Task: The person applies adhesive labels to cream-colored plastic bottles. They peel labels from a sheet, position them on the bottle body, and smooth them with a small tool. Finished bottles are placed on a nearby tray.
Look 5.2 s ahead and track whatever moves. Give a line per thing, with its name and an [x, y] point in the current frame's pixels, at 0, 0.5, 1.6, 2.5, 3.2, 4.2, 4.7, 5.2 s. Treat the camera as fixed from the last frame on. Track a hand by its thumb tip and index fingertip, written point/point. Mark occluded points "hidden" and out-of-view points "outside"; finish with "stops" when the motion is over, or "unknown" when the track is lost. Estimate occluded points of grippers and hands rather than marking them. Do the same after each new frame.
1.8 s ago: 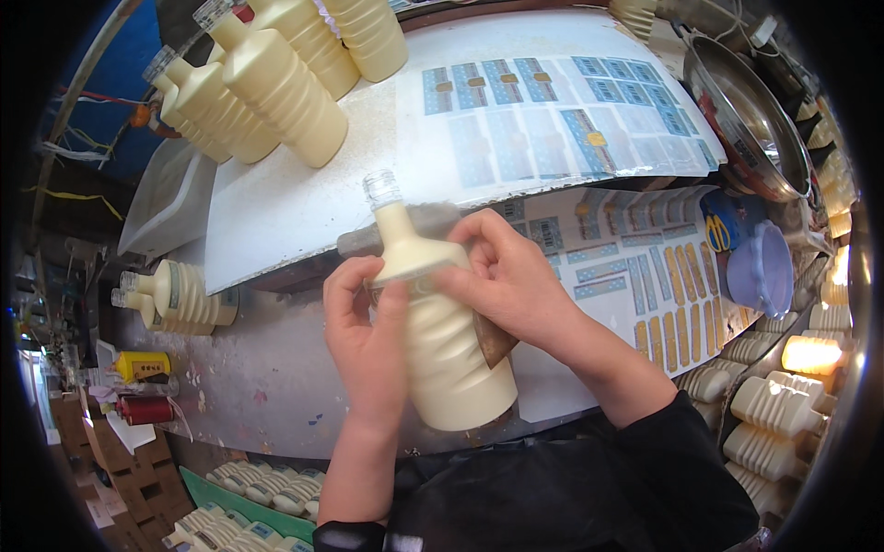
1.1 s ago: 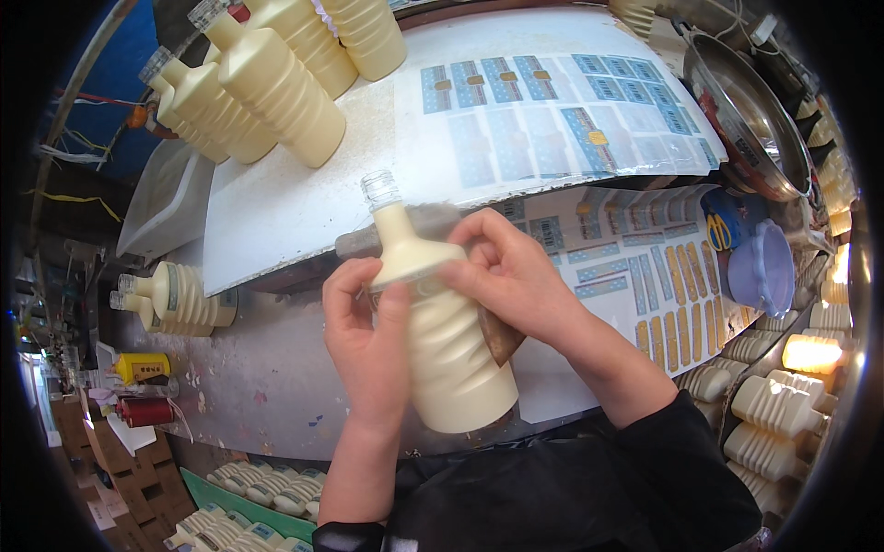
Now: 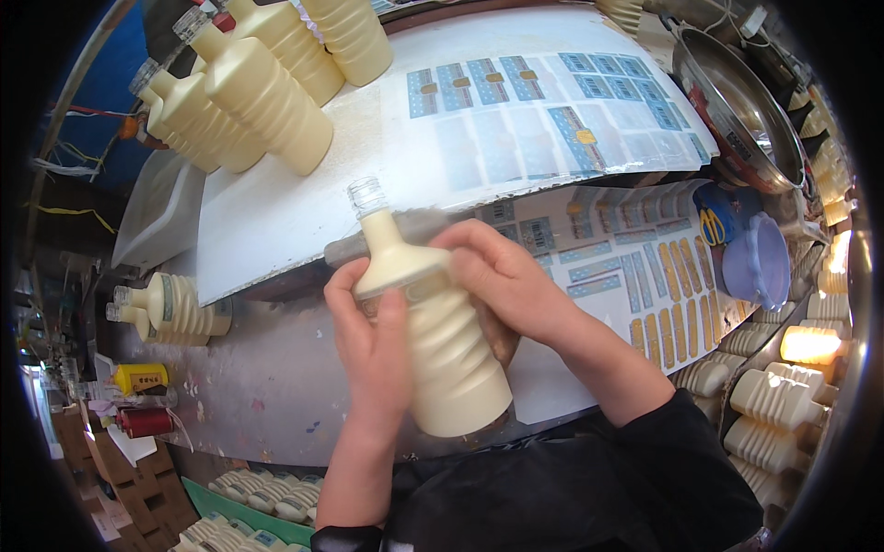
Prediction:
cream ribbed bottle: [434, 333] [433, 332] [434, 332] [435, 332] [436, 332] [436, 330] [454, 324] [445, 338]
gold and blue label strip: [410, 288] [410, 287] [411, 283] [411, 287] [412, 289] [422, 286] [449, 275] [445, 304]
brown flat scraper: [503, 335] [484, 338] [481, 330] [497, 296] [505, 311] [516, 348] [530, 319] [522, 347]
left hand: [386, 290]/[363, 263] [389, 287]/[367, 262] [396, 284]/[374, 261] [377, 282]/[370, 262] [344, 287]/[368, 262] [391, 309]/[396, 279] [456, 321]/[383, 274] [455, 344]/[374, 285]
right hand: [446, 250]/[435, 241] [434, 257]/[439, 253] [427, 258]/[443, 256] [468, 231]/[457, 234] [471, 251]/[462, 247] [466, 288]/[464, 248] [476, 271]/[463, 251] [475, 296]/[460, 246]

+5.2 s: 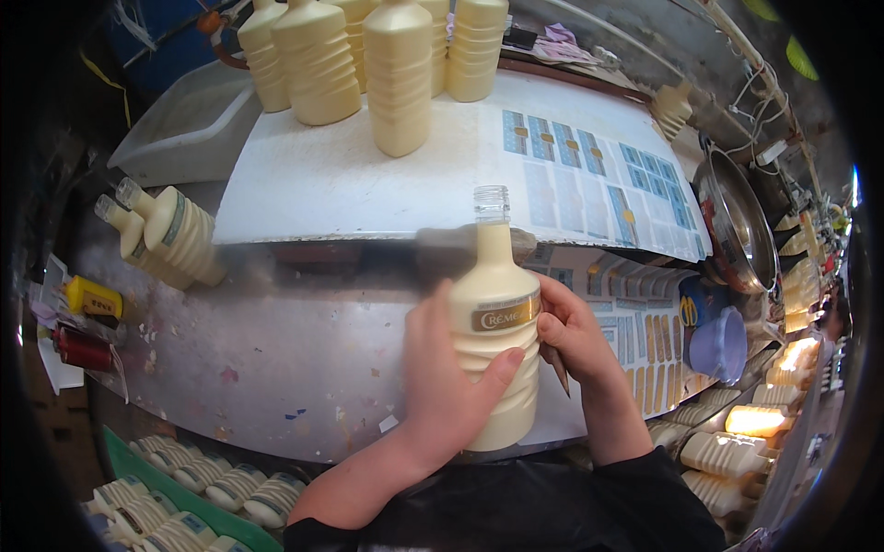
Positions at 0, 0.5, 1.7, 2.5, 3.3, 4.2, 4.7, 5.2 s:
cream ribbed bottle: [495, 345] [470, 350] [481, 342] [484, 340] [475, 339] stops
gold and blue label strip: [503, 315] [457, 315] [470, 297] [475, 293] [470, 297] [477, 293] stops
brown flat scraper: [558, 364] [534, 413] [541, 350] stops
left hand: [503, 352]/[444, 280] [440, 345]/[421, 270] [456, 283]/[435, 258] [467, 282]/[437, 259] [409, 300]/[409, 285] [442, 317]/[435, 290] [438, 323]/[430, 296] [475, 331]/[441, 284]
right hand: [538, 311]/[514, 269] [526, 341]/[509, 281] [500, 283]/[482, 289] [498, 290]/[484, 293] [506, 300]/[508, 271] [506, 298]/[507, 269] [504, 297]/[505, 268] [529, 291]/[519, 268]

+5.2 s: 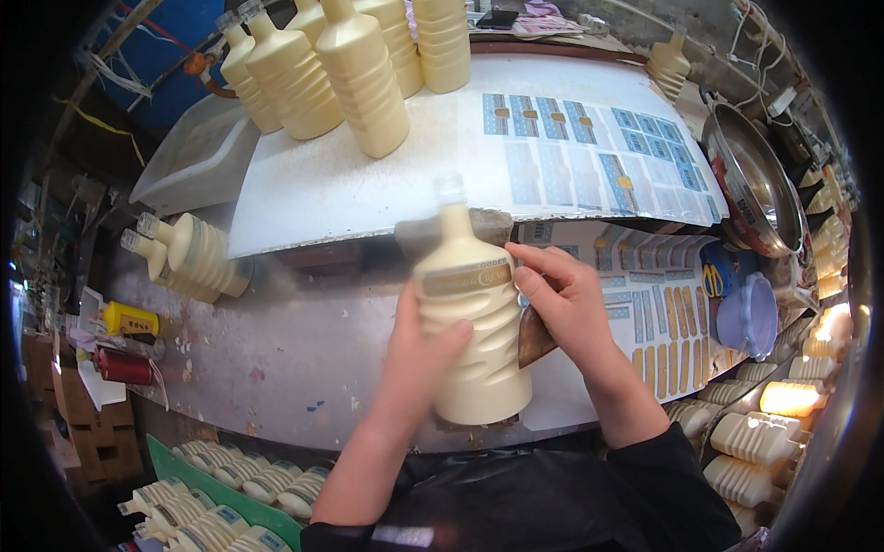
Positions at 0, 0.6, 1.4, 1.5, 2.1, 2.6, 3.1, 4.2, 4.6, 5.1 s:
gold and blue label strip: [466, 277] [466, 276] [464, 266] [464, 267] [461, 278] [461, 280] [456, 287] [447, 289] [442, 291] [452, 286]
brown flat scraper: [535, 337] [536, 327] [525, 329] [525, 329] [525, 338] [522, 337] [536, 337] [514, 347] [535, 352] [531, 358]
left hand: [466, 317]/[436, 274] [474, 321]/[428, 267] [464, 315]/[432, 260] [463, 315]/[428, 259] [421, 271]/[438, 262] [429, 265]/[441, 258] [408, 264]/[437, 259] [399, 270]/[432, 263] [380, 273]/[429, 262] [384, 283]/[427, 268]
right hand: [520, 273]/[509, 250] [515, 269]/[511, 266] [509, 267]/[506, 259] [508, 267]/[505, 258] [474, 280]/[493, 260] [464, 277]/[498, 275] [493, 262]/[478, 262] [493, 263]/[471, 254] [501, 273]/[472, 253] [504, 279]/[492, 251]

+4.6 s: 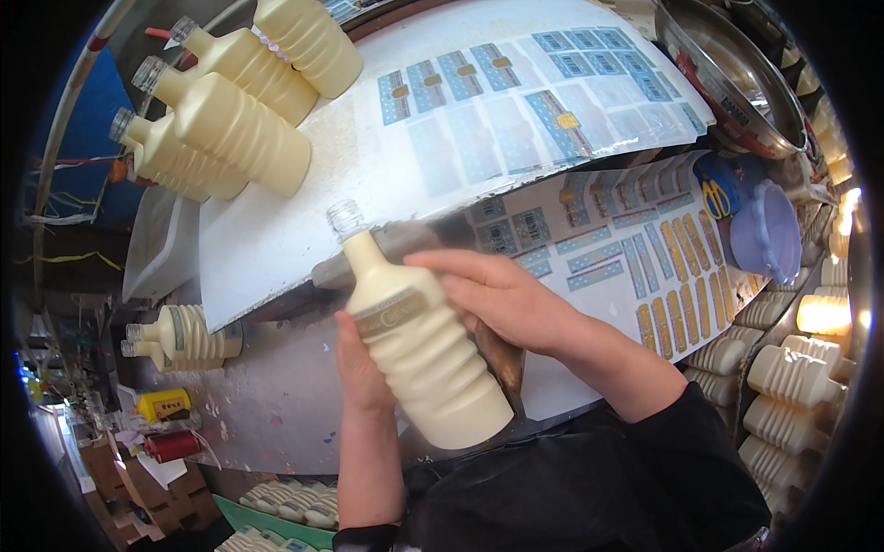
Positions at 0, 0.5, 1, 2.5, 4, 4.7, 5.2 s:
cream ribbed bottle: [420, 348] [426, 344] [452, 332] [440, 336] [430, 348] stops
gold and blue label strip: [391, 313] [399, 305] [437, 283] [424, 292] [397, 312] stops
brown flat scraper: [503, 356] [499, 364] [531, 341] [494, 267] [427, 276] stops
left hand: [328, 312]/[380, 279] [334, 321]/[379, 286] [445, 321]/[376, 276] [372, 312]/[372, 285] [418, 357]/[363, 288] unknown
right hand: [438, 283]/[408, 266] [444, 289]/[429, 255] [471, 277]/[462, 244] [502, 246]/[486, 219] [428, 278]/[423, 224] stops

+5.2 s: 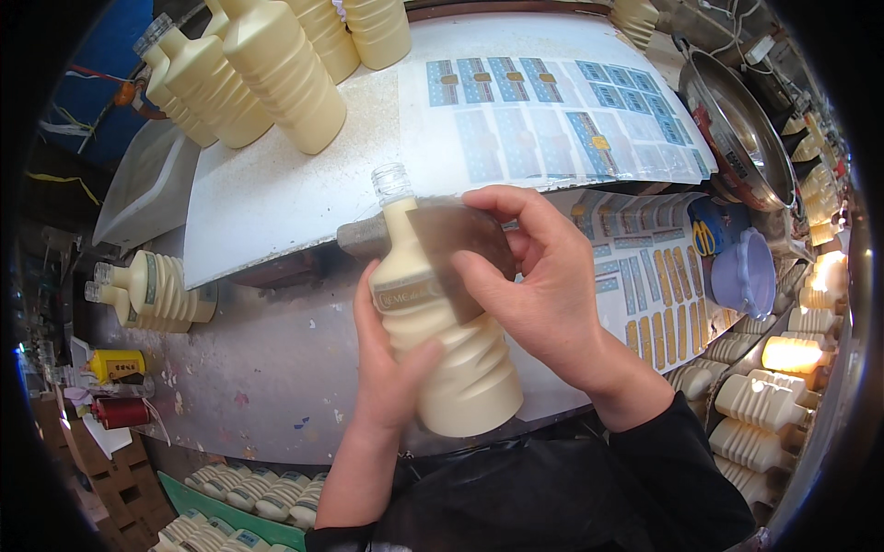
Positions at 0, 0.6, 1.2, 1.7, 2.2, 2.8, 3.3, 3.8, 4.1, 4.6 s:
gold and blue label strip: [414, 290] [416, 287] [418, 282] [424, 282] [420, 283] [423, 281] [442, 273] [459, 264] [448, 262] [594, 157]
brown flat scraper: [461, 254] [465, 253] [468, 254] [515, 336] [509, 338] [515, 350] [508, 342] [522, 344] [499, 347] [504, 344]
left hand: [436, 340]/[377, 262] [436, 336]/[377, 261] [437, 335]/[379, 260] [434, 336]/[376, 261] [437, 335]/[377, 261] [431, 327]/[347, 259] [420, 277]/[431, 258] [430, 277]/[448, 255] [430, 279]/[437, 255] [437, 271]/[433, 260]
right hand: [463, 257]/[470, 200] [464, 255]/[471, 201] [476, 249]/[476, 190] [479, 259]/[478, 256] [472, 268]/[467, 257] [476, 273]/[474, 258] [472, 265]/[472, 255] [476, 280]/[474, 252] [465, 281]/[465, 263] [458, 274]/[470, 260]

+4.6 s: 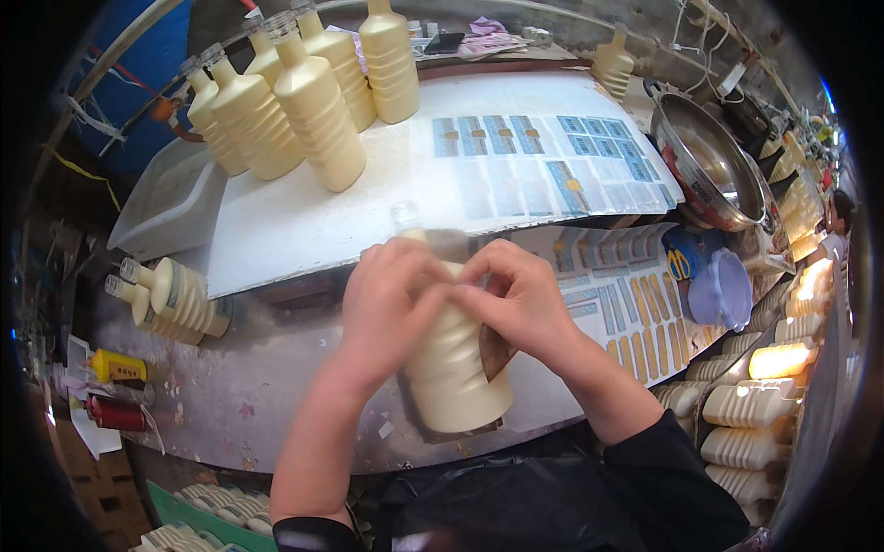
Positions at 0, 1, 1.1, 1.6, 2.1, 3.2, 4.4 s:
gold and blue label strip: [566, 197] [680, 111] [711, 152] [637, 191] [409, 303] [427, 300] [425, 301]
brown flat scraper: [495, 351] [716, 161] [727, 177] [721, 167] [505, 351] stops
left hand: [439, 290]/[436, 280] [442, 354]/[376, 295] [442, 355]/[378, 297] [449, 351]/[405, 302] [433, 337]/[369, 280] [417, 295]/[395, 276] [417, 297]/[394, 277]
right hand: [456, 292]/[466, 282] [703, 125]/[700, 135] [711, 147]/[713, 158] [709, 135]/[715, 136] [450, 279]/[447, 283] [447, 290]/[458, 270] [447, 295]/[456, 270]

